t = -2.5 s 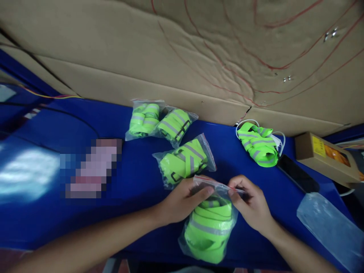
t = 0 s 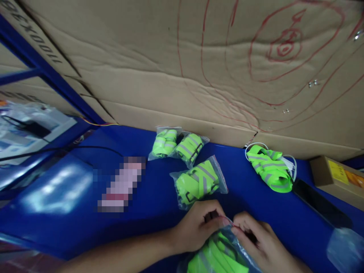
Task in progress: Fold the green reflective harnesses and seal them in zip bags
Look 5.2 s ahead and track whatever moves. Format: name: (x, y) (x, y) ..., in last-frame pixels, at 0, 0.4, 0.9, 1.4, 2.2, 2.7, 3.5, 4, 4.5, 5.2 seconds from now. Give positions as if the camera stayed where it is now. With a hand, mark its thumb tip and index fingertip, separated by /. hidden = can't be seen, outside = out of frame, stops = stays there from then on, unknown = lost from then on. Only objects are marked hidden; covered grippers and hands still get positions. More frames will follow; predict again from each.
zip bag with folded green harness: (219, 254) (220, 247) (226, 240) (228, 246) (226, 246) (233, 245) (225, 147) (226, 158) stops
empty clear zip bag: (347, 252) (347, 252) (347, 252) (347, 252) (347, 252) (347, 252) (347, 252) (347, 252) (335, 251) (203, 159)
left hand: (230, 219)/(226, 227) (232, 230)/(230, 221) (225, 212)/(221, 218) (226, 222)/(228, 231) (225, 219)/(235, 223) (219, 228)/(228, 203) (228, 238)/(228, 238) (229, 247)/(230, 257) (233, 251)/(234, 254) (230, 254)/(227, 257)
right hand: (235, 232)/(236, 237) (231, 227)/(229, 228) (231, 223)/(234, 227) (232, 238)/(233, 234) (230, 226)/(231, 225) (243, 213)/(246, 219) (244, 142)/(241, 147) (317, 248)/(315, 226) (325, 256)/(318, 240) (262, 177)/(273, 160)

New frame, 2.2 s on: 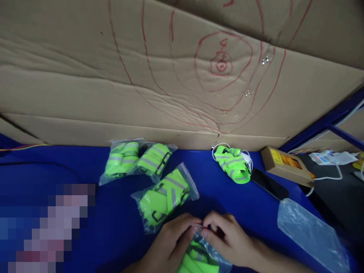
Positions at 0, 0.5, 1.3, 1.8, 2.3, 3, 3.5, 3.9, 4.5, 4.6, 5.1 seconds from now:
zip bag with folded green harness: (199, 256) (205, 252) (193, 153) (193, 163) stops
empty clear zip bag: (311, 234) (311, 234) (311, 234) (311, 234) (272, 216) (166, 170) stops
green reflective harness: (233, 164) (233, 164) (233, 164) (233, 164) (233, 164) (229, 163) (251, 155) (212, 215) (191, 215) (191, 219) (198, 221)
left hand: (196, 228)/(206, 229) (187, 242)/(194, 212) (201, 247)/(201, 247) (203, 256)/(205, 266) (207, 258)/(209, 260) (205, 262)/(202, 268) (201, 248)/(211, 243) (193, 246)/(181, 210) (185, 222)/(186, 212) (189, 219)/(190, 205) (204, 245)/(202, 213)
right hand: (202, 233)/(203, 231) (212, 215)/(216, 220) (208, 145)/(206, 150) (270, 223)/(267, 205) (274, 229)/(268, 217) (228, 174)/(234, 157) (259, 160)/(258, 152) (223, 195)/(213, 193) (217, 209)/(210, 179) (209, 230)/(209, 181) (201, 226)/(210, 183)

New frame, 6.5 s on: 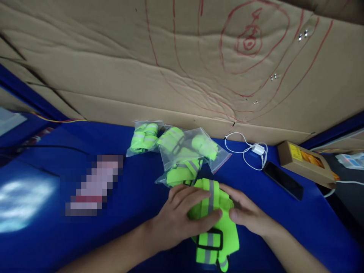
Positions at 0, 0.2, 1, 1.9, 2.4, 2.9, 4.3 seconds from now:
green reflective harness: (214, 220) (213, 217) (209, 210) (209, 203) (206, 200) (213, 199) (218, 208)
left hand: (205, 213)/(218, 213) (201, 212)/(218, 207) (207, 200)/(206, 188) (206, 202)/(204, 187) (194, 204)/(209, 198) (196, 208)/(203, 172) (206, 209)/(209, 195)
right hand: (225, 216)/(211, 187) (215, 209)/(208, 189) (219, 214)/(207, 214) (226, 204)/(231, 187) (228, 191)/(222, 168) (230, 190)/(233, 177) (225, 201)/(217, 183)

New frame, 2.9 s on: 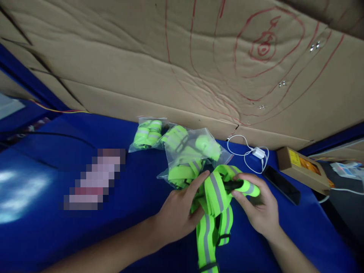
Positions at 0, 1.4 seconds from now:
green reflective harness: (217, 199) (222, 208)
left hand: (199, 207)/(207, 172) (210, 208)/(214, 194)
right hand: (234, 192)/(238, 178) (229, 202)/(221, 183)

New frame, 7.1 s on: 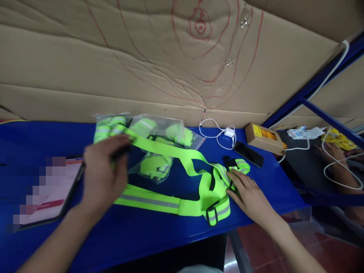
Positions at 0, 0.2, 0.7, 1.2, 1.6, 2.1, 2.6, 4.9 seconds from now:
green reflective harness: (196, 190) (192, 180) (201, 194) (192, 188) (195, 192) (194, 193) (188, 195) (204, 201)
left hand: (128, 154)/(128, 142) (193, 212)/(205, 212) (179, 222)/(202, 213) (154, 206)/(183, 200) (140, 215)/(186, 204) (140, 219)/(182, 207) (136, 222)/(177, 206) (115, 173)/(102, 140)
right hand: (229, 189)/(226, 173) (236, 183)/(228, 172) (232, 198)/(224, 186) (241, 189)/(238, 187) (261, 168)/(256, 163) (273, 170)/(271, 163) unknown

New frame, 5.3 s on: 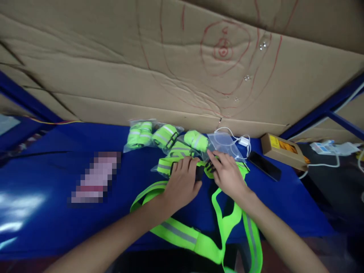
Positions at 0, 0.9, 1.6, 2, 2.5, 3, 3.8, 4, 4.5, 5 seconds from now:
green reflective harness: (208, 212) (199, 190) (198, 194) (200, 197) (197, 198) (197, 200) (194, 200) (201, 199) (204, 200) (198, 201)
left hand: (197, 177)/(200, 161) (198, 183)/(198, 156) (198, 183)/(204, 170) (198, 186)/(203, 165) (194, 191)/(207, 164) (192, 190)/(206, 165) (195, 186)/(199, 157) (204, 194)/(197, 152) (206, 184)/(208, 182) (206, 181)/(208, 170)
right hand: (218, 170)/(205, 151) (213, 176)/(209, 154) (206, 183)/(193, 167) (204, 187)/(203, 158) (203, 188)/(199, 165) (203, 192)/(198, 168) (202, 202)/(193, 196) (212, 183)/(201, 186) (214, 181)/(202, 176) unknown

